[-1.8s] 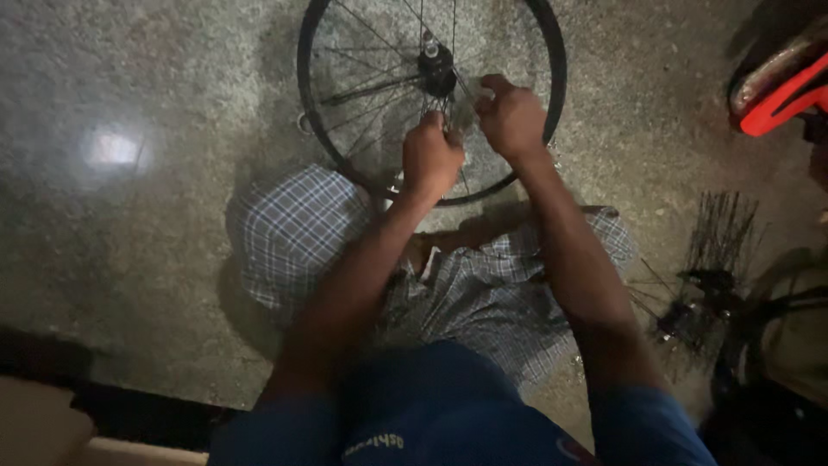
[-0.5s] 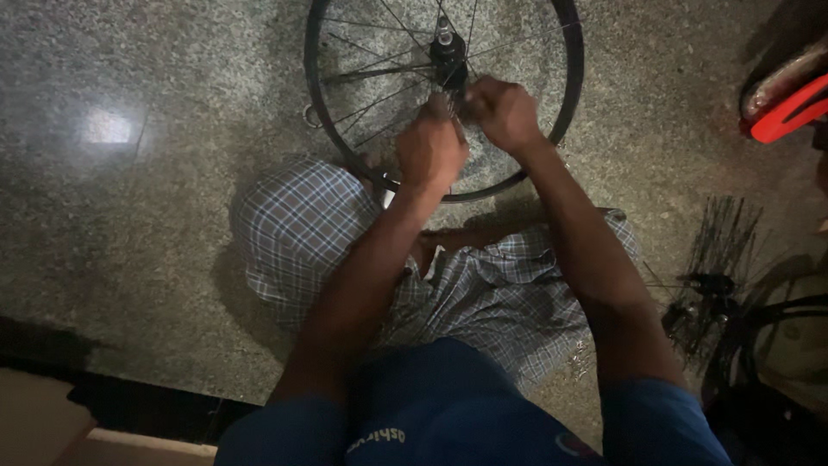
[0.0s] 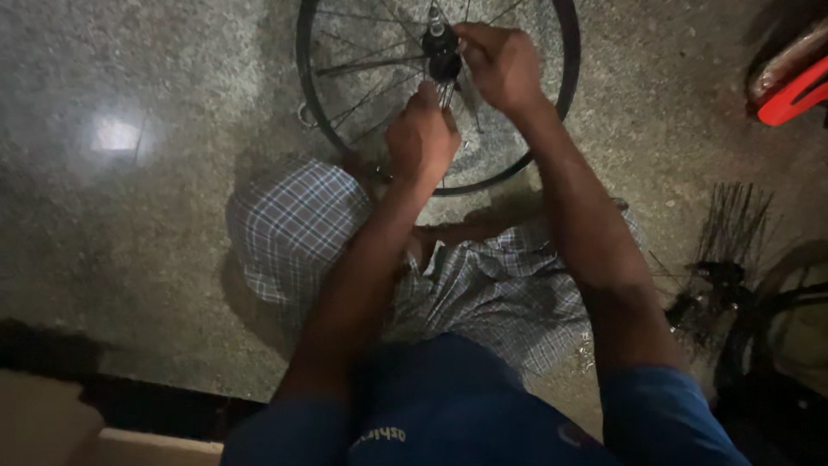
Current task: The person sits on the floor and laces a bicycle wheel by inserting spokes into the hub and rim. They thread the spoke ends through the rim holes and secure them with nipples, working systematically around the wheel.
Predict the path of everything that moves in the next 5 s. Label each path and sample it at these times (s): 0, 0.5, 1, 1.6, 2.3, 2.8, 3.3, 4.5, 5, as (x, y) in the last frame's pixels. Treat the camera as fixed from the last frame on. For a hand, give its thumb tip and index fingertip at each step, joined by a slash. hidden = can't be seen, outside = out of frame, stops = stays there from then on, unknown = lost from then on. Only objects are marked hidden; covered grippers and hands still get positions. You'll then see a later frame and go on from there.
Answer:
left hand: (445, 108)/(430, 96) (447, 107)/(430, 88) (433, 99)/(422, 70) (432, 98)/(428, 82) (428, 100)/(429, 87) (428, 101)/(430, 93) (428, 96)/(426, 85) (428, 92)/(426, 90) (434, 96)/(423, 91)
right hand: (465, 44)/(456, 24) (463, 53)/(462, 39) (468, 83)/(473, 80) (462, 70)/(466, 74) (450, 32)/(447, 20) unknown

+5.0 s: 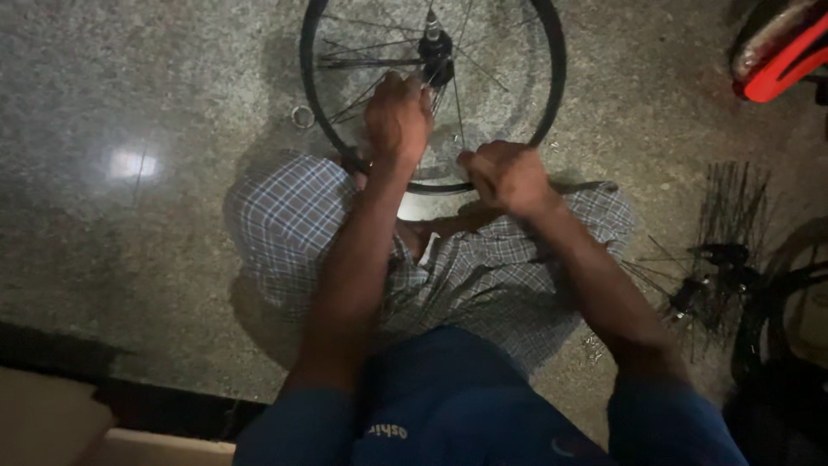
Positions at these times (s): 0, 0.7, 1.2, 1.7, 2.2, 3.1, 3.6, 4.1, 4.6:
black bicycle wheel with hub and spokes: (435, 60) (437, 54) (428, 56) (429, 61) (429, 74) (419, 79) stops
left hand: (426, 92)/(415, 88) (471, 116)/(438, 78) (457, 102)/(440, 81) (454, 95)/(452, 101) (468, 158)/(466, 160) (479, 167)/(474, 159) (477, 162)/(472, 155) (475, 163)/(469, 156) (473, 162)/(458, 150)
right hand: (471, 169)/(461, 159) (591, 73)/(579, 65) (535, 175)/(533, 170) (513, 181)/(511, 178) (540, 161)/(531, 163) (492, 191)/(493, 186) (478, 195)/(482, 192) (479, 189)/(488, 188) (471, 190)/(484, 186)

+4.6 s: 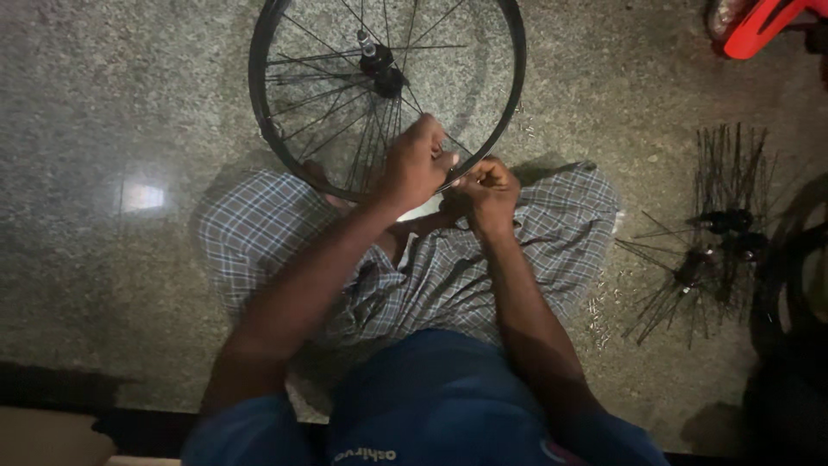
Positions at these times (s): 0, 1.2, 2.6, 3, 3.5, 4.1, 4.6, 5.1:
black bicycle wheel with hub and spokes: (386, 73) (388, 69) (380, 70) (364, 68) (364, 63) (369, 62) (360, 37) (382, 24)
left hand: (453, 153)/(436, 143) (460, 161)/(454, 164) (453, 159)/(445, 165) (436, 155)/(419, 146) (437, 140)/(431, 144) (435, 151)/(421, 137) (435, 117)/(421, 107) (449, 116)/(435, 100)
right hand: (458, 181)/(470, 176) (460, 179)/(470, 172) (456, 177)/(467, 171) (426, 191)/(432, 186) (438, 197)/(437, 190) (499, 168)/(492, 163) (489, 142)/(480, 143) (497, 142)/(494, 134)

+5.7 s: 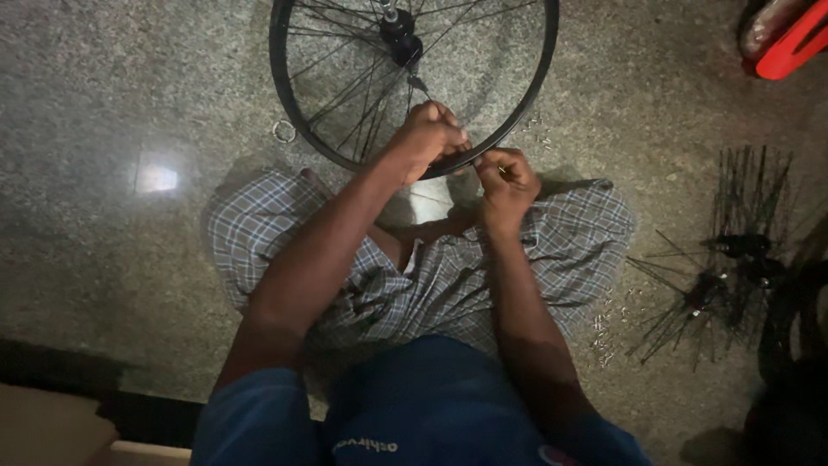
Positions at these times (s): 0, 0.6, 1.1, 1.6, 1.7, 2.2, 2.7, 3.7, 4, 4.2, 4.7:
left hand: (465, 131)/(454, 120) (465, 132)/(456, 118) (465, 130)/(459, 119) (465, 131)/(459, 121) (465, 131)/(460, 122) (464, 132)/(458, 122) (463, 133)/(458, 119) (464, 157)/(462, 160) (469, 154)/(464, 159) (473, 149)/(458, 154) (468, 153)/(464, 156)
right hand: (485, 161)/(487, 160) (479, 161)/(486, 161) (483, 163)/(488, 160) (476, 165)/(480, 169) (475, 166)/(479, 169) (473, 163)/(480, 168) (473, 164)/(479, 169) stops

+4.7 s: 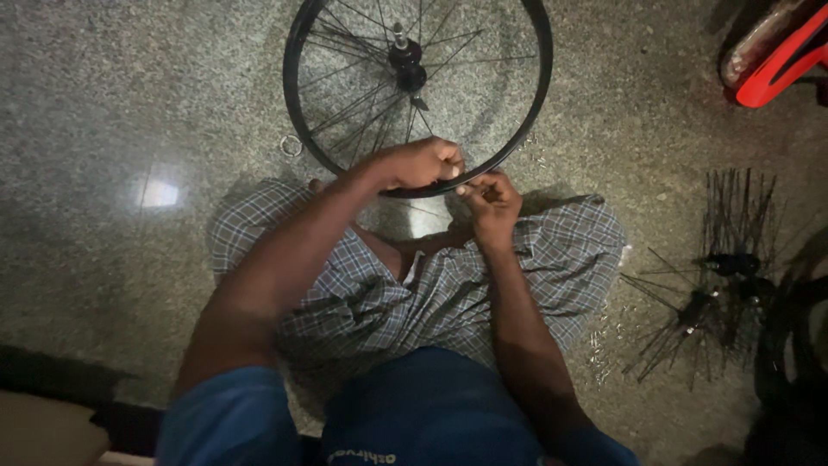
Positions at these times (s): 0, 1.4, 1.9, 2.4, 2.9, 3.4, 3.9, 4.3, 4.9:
black bicycle wheel with hub and spokes: (414, 69) (421, 60) (421, 62) (412, 72) (411, 79) (415, 83) (415, 86) (412, 84) (419, 81)
left hand: (461, 173)/(457, 176) (458, 168)/(452, 172) (463, 165)/(451, 169) (426, 186)/(425, 185) (398, 170)/(395, 159) (425, 139)/(426, 136) (427, 132)/(426, 135) (421, 130)/(421, 127) (427, 120)/(426, 123)
right hand: (463, 189)/(474, 184) (463, 186)/(470, 182) (463, 184)/(472, 186) (480, 185)/(485, 175) (471, 143)/(482, 138) (443, 148)/(437, 148) (456, 88)/(449, 119) (472, 121)/(464, 134) (442, 155)/(446, 148)

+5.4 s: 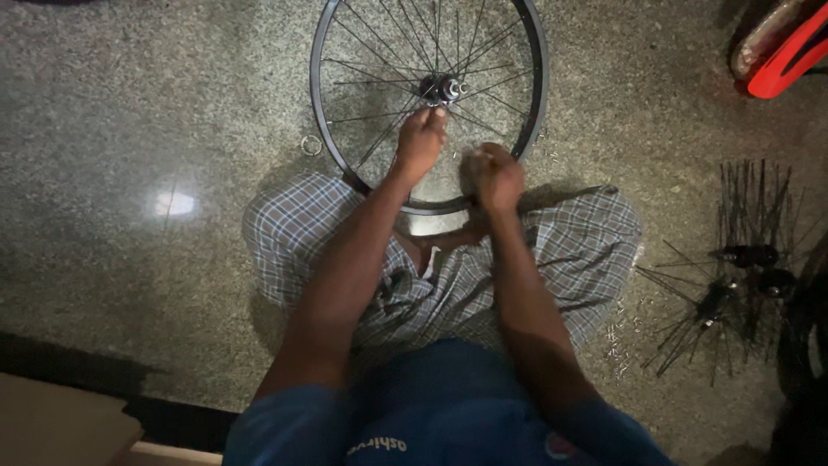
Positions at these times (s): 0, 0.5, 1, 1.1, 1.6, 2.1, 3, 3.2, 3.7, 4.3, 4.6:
black bicycle wheel with hub and spokes: (433, 88) (430, 90) (396, 79) (386, 78) (389, 85) (390, 85) (406, 88) stops
left hand: (441, 112)/(442, 120) (418, 177)/(416, 179) (456, 172)/(450, 166) (451, 164)/(445, 160) (452, 150)/(450, 151) (458, 152)/(452, 155) (471, 160)/(465, 160) (468, 143)/(465, 146) (478, 146)/(470, 150) stops
right hand: (479, 154)/(483, 152) (516, 164)/(512, 170) (535, 161)/(539, 155) (530, 165)/(530, 157) (513, 162)/(508, 163) (486, 175)/(481, 165) (496, 183)/(493, 176) (489, 184)/(490, 181) (480, 184)/(485, 184) stops

